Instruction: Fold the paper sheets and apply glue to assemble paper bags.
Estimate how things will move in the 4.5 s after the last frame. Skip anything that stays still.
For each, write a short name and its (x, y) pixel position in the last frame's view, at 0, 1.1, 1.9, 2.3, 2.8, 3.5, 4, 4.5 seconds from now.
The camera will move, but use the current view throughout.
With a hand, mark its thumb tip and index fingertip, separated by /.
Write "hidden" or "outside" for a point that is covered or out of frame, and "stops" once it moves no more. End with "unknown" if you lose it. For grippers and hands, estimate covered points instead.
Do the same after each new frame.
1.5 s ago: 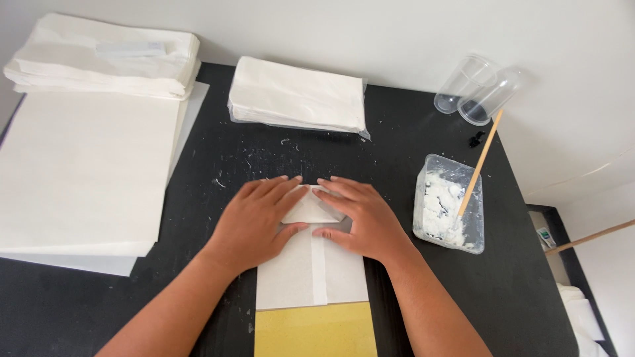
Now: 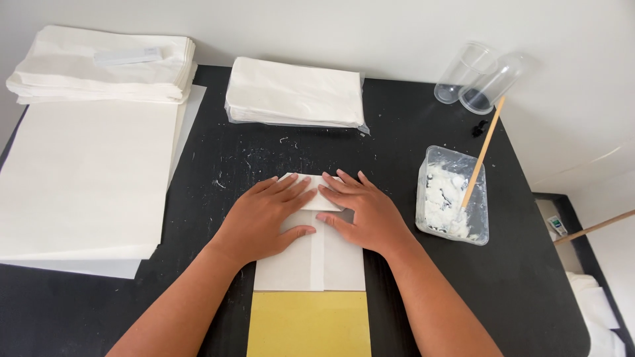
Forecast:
white paper bag: (311, 236) (307, 234) (307, 232) (307, 231) (304, 238) (311, 256) (326, 160) (296, 137)
yellow cardboard template: (309, 321) (309, 321) (309, 321) (309, 321) (302, 322) (277, 336) (178, 170) (111, 76)
left hand: (313, 225)/(313, 189) (305, 213)/(300, 184) (299, 210)/(298, 191) (301, 213)/(290, 182) (288, 197)/(275, 159) (249, 176)/(289, 173) (251, 214)/(253, 168) (178, 163)/(186, 136)
right hand: (322, 214)/(320, 184) (318, 212)/(317, 186) (316, 216)/(315, 195) (316, 217)/(328, 181) (328, 201)/(342, 156) (351, 187)/(347, 177) (399, 158)/(399, 152) (368, 175)/(364, 187)

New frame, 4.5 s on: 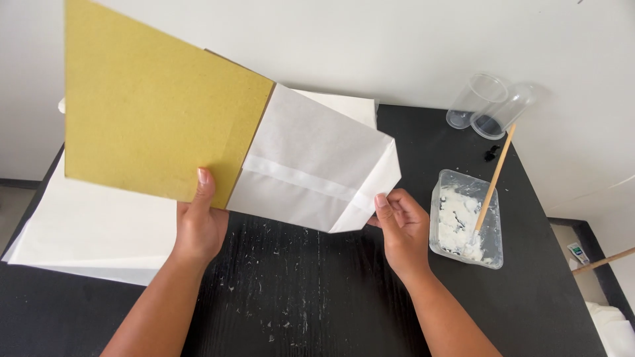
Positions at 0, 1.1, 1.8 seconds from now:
white paper bag: (314, 161) (325, 173) (429, 96)
yellow cardboard template: (169, 114) (134, 126) (181, 147)
left hand: (208, 184)/(216, 159) (80, 146)/(94, 148) (186, 180)/(186, 177)
right hand: (381, 197)/(377, 209) (390, 197)/(389, 212) (460, 137)/(480, 127)

